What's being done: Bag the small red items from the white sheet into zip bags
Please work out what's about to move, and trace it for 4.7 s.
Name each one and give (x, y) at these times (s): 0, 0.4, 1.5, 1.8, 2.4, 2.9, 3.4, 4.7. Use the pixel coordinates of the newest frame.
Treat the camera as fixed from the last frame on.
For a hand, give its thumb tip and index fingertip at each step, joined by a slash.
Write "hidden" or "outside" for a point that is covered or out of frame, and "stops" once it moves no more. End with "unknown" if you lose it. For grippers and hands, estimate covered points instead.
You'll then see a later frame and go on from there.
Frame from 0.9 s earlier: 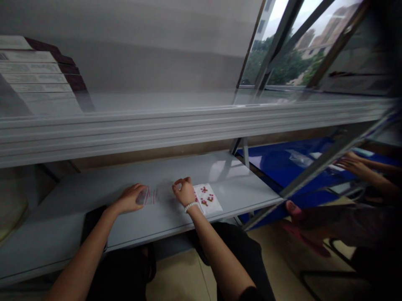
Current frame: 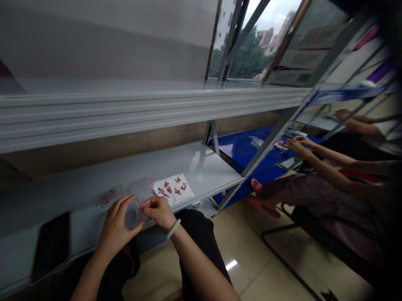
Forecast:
small clear zip bag: (134, 214) (137, 218) (148, 223) (155, 226) (158, 218) (152, 215) (151, 216) (175, 215)
left hand: (140, 216)/(136, 197) (145, 221)/(140, 203) (149, 223)/(148, 234) (157, 227)/(156, 235) (157, 219)/(155, 228) (159, 217)/(156, 197) (160, 216)/(156, 204) (180, 221)/(180, 209)
right hand: (140, 209)/(140, 209) (139, 216)/(143, 217) (148, 225)/(152, 225) (157, 226)/(157, 228) (161, 212)/(161, 214) (156, 209)/(159, 212) (177, 198)/(176, 202) (176, 193)/(181, 188)

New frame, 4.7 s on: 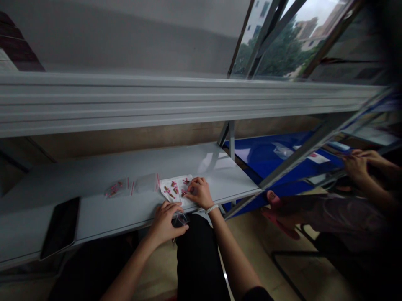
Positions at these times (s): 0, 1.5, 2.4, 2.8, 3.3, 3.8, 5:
small clear zip bag: (179, 219) (178, 221) (164, 196) (158, 195) (176, 196) (176, 196) (182, 197)
left hand: (185, 226)/(185, 213) (181, 225)/(183, 210) (175, 202)/(170, 184) (167, 196)/(162, 182) (179, 201)/(178, 187) (180, 200)/(179, 187) (184, 199)/(180, 191)
right hand: (183, 195)/(188, 190) (201, 180)/(198, 180) (208, 177)/(198, 174) (182, 197)/(179, 194) (192, 188)/(183, 185) stops

